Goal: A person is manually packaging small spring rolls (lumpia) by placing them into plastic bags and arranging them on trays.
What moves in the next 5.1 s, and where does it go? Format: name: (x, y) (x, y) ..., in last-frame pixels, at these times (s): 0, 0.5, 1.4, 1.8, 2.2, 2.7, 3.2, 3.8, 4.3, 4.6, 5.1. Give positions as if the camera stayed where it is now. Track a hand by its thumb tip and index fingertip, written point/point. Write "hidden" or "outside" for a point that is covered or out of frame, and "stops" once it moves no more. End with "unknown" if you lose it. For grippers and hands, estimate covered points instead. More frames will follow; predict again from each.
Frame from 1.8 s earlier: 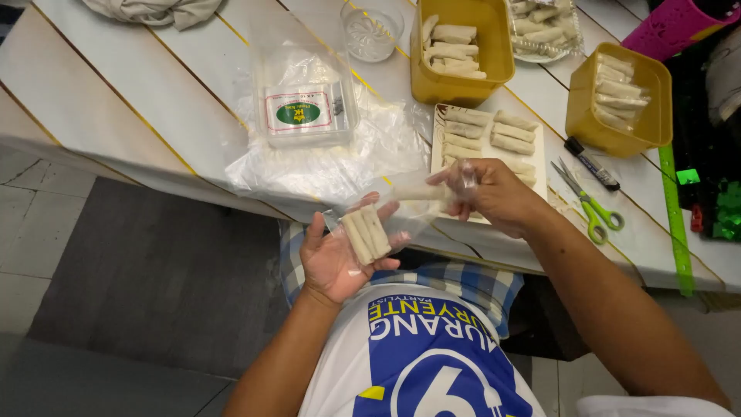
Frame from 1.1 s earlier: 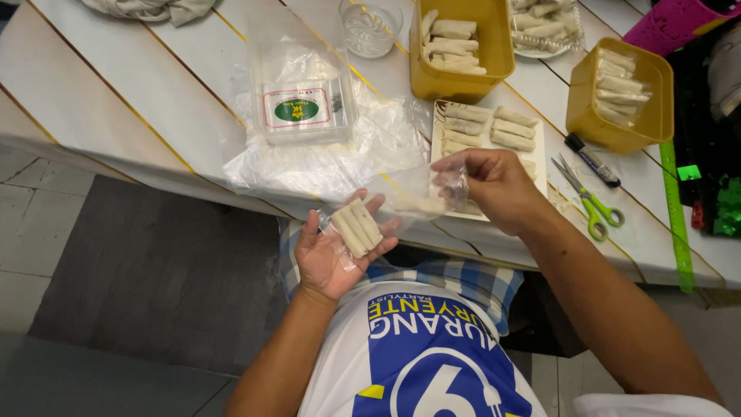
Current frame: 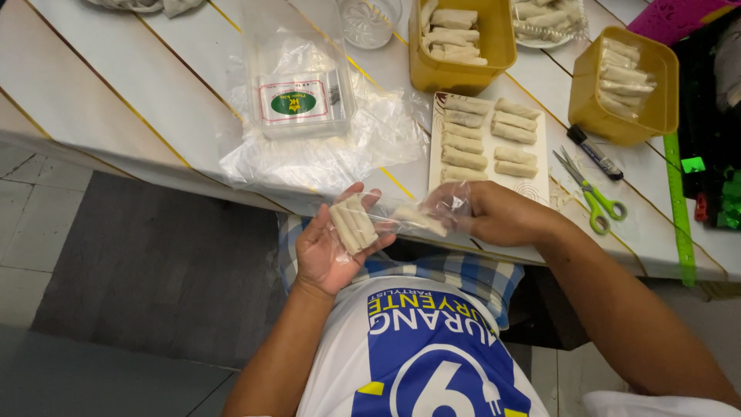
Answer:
clear plastic bag of spring rolls: (377, 218) (379, 219) (385, 218) (380, 221) (380, 224) (379, 229) (386, 227) (387, 222) (395, 225) stops
spring roll: (420, 220) (408, 218) (413, 213) (405, 216) (405, 217) (404, 222) (409, 217) (384, 221) (391, 219) (388, 223) (397, 219)
left hand: (325, 207)/(358, 185) (340, 212)/(363, 191) (358, 221)/(379, 208) (353, 217)/(373, 203) (357, 221)/(373, 208) (360, 221)/(371, 215) (367, 225)/(381, 212) (363, 222)/(380, 215) (348, 221)/(373, 194) (347, 221)/(376, 197) (336, 219)/(376, 192)
right hand: (441, 213)/(425, 208) (424, 240)/(415, 198) (435, 225)/(425, 169) (424, 235)/(424, 217) (419, 240)/(415, 218) (418, 241)/(417, 224) (423, 223)/(430, 212) (430, 173)/(429, 210) (457, 231)/(438, 200) (449, 256)/(435, 237) (492, 194)/(442, 212)

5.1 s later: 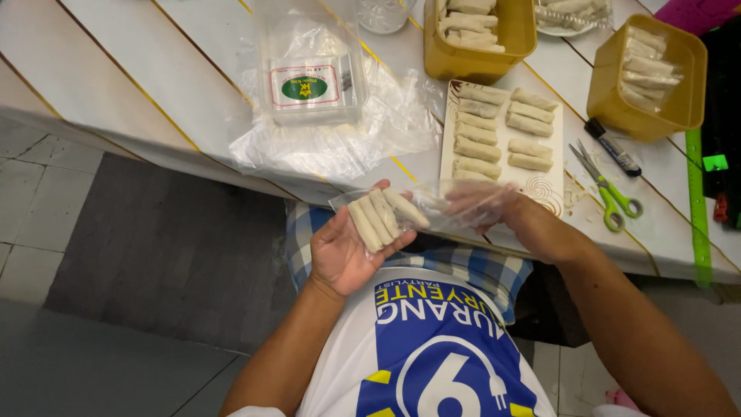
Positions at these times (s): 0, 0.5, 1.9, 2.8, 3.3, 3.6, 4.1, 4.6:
clear plastic bag of spring rolls: (402, 214) (397, 217) (395, 224) (399, 225) (400, 225) (400, 226) (398, 229) (399, 232)
spring roll: (405, 208) (391, 210) (400, 222) (404, 220) (404, 220) (403, 221) (403, 227) (404, 231)
left hand: (344, 206)/(385, 180) (335, 208)/(377, 186) (347, 209)/(389, 190) (362, 208)/(402, 201) stops
right hand: (505, 185)/(452, 202) (464, 234)/(467, 204) (437, 250)/(430, 198) (425, 239)/(437, 192) (435, 237)/(444, 190) (421, 239)/(433, 194) (424, 244)/(409, 216) (435, 252)/(416, 230)

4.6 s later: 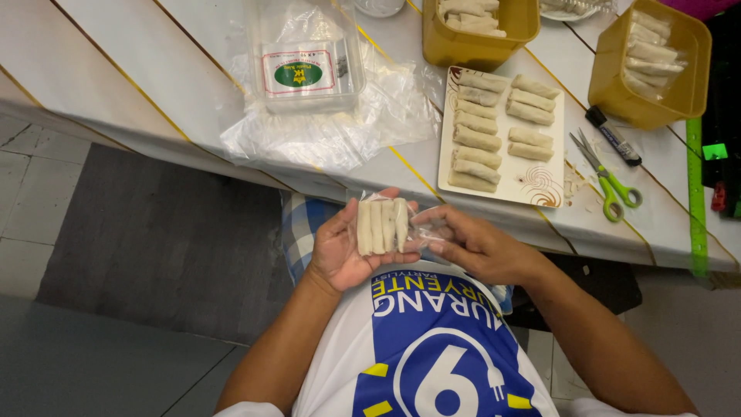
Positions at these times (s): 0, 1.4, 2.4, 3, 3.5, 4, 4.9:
spring roll: (401, 224) (395, 220) (388, 217) (388, 217) (388, 218) (387, 217) (380, 214)
spring roll: (530, 151) (530, 151) (530, 151) (526, 161) (524, 162) (531, 202) (521, 223)
left hand: (353, 201)/(396, 189) (343, 200)/(390, 184) (335, 202)/(381, 188) (335, 201)/(379, 189) (336, 203)/(381, 189) (333, 201)/(379, 188) (329, 198)/(374, 183)
right hand: (433, 245)/(413, 223) (467, 249)/(470, 193) (537, 167)/(552, 140) (526, 169)/(535, 158) (528, 175)/(531, 156) (529, 215)/(531, 197) (523, 234)/(522, 215)

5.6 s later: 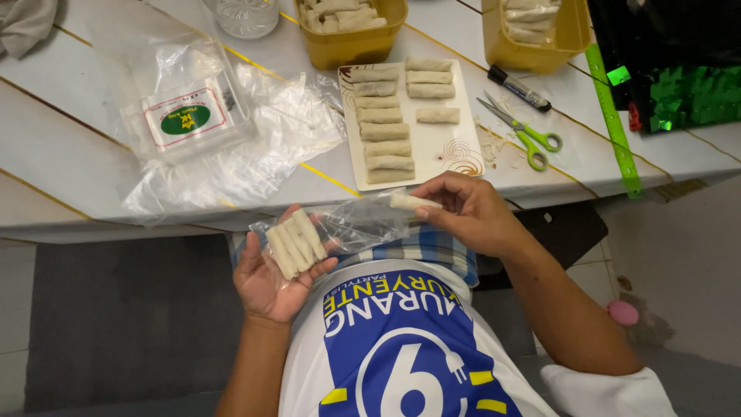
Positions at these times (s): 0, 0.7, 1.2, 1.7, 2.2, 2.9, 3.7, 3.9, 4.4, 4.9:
clear plastic bag of spring rolls: (325, 232) (316, 234) (313, 236) (312, 241) (308, 240) (310, 234) (302, 238) (301, 237) (302, 242) (306, 242)
spring roll: (415, 203) (395, 216) (365, 214) (335, 233) (337, 234) (344, 216) (321, 235) (310, 232) (300, 241) (322, 223)
right hand: (414, 216)/(411, 198) (398, 226)/(400, 206) (375, 228)/(380, 209) (351, 212)/(356, 221) (364, 222)/(345, 197) (367, 224)/(351, 170) (356, 239)/(352, 247) (346, 244)/(338, 249) (341, 265)/(337, 265) (346, 256)/(340, 262)

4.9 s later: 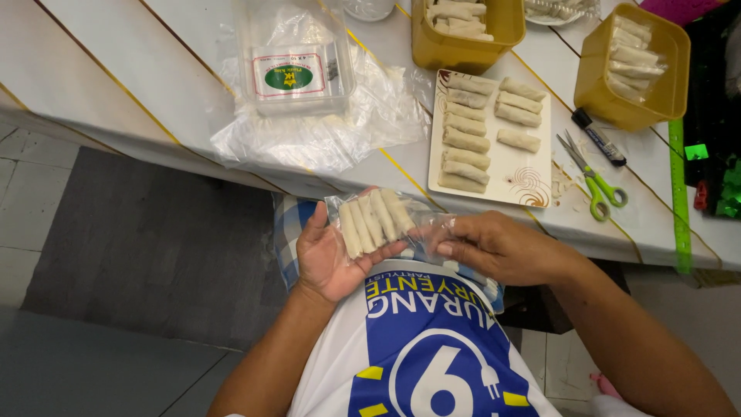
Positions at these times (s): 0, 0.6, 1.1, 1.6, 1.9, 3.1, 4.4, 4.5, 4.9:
clear plastic bag of spring rolls: (387, 224) (387, 223) (387, 219) (377, 223) (378, 203) (383, 207) (401, 210) (404, 209) (399, 215)
spring roll: (397, 211) (394, 216) (402, 209) (395, 213) (393, 188) (391, 197) (403, 208) stops
left hand: (319, 203)/(373, 187) (308, 209)/(374, 196) (307, 210)/(381, 190) (299, 212)/(391, 201) (289, 197)/(388, 168) (302, 189)/(398, 164) (318, 192)/(406, 179) (321, 192)/(408, 180) (322, 193)/(402, 181)
right hand: (436, 246)/(424, 251) (465, 225)/(446, 226) (443, 254)/(404, 204) (439, 215)/(400, 169) (453, 201)/(423, 159) (456, 215)/(424, 221) (526, 200)/(502, 192) (528, 202)/(507, 196) (562, 156)/(557, 151)

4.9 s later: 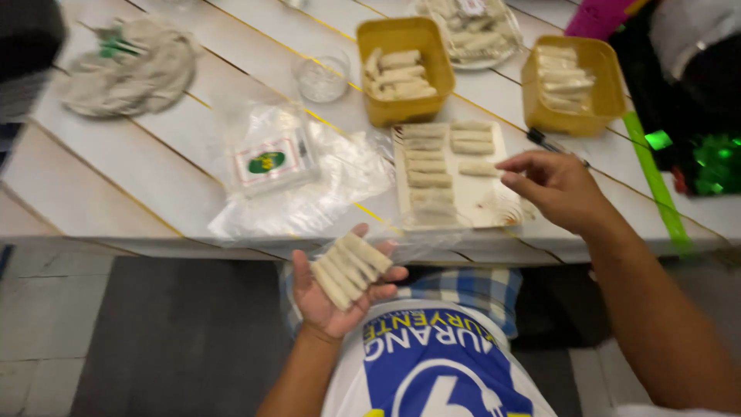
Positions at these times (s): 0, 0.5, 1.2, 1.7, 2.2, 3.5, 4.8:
clear plastic bag of spring rolls: (368, 259) (360, 257) (359, 258) (363, 258) (362, 258) (363, 259) (351, 252)
spring roll: (358, 262) (347, 259) (348, 261) (351, 261) (351, 260) (354, 259) (343, 257)
spring roll: (367, 251) (356, 249) (358, 253) (361, 252) (362, 252) (364, 252) (352, 247)
spring roll: (479, 169) (479, 169) (476, 171) (468, 212) (456, 226) (410, 237) (380, 235)
left hand: (296, 254)/(366, 229) (285, 255)/(353, 223) (286, 256)/(354, 227) (287, 253)/(356, 227) (289, 251)/(360, 227) (295, 249)/(362, 226) (284, 251)/(350, 222)
right hand: (503, 176)/(499, 172) (493, 174)/(489, 153) (480, 180)/(481, 166) (465, 226)/(457, 207) (460, 239)/(448, 223) (410, 250)/(416, 231) (393, 250)/(396, 233)

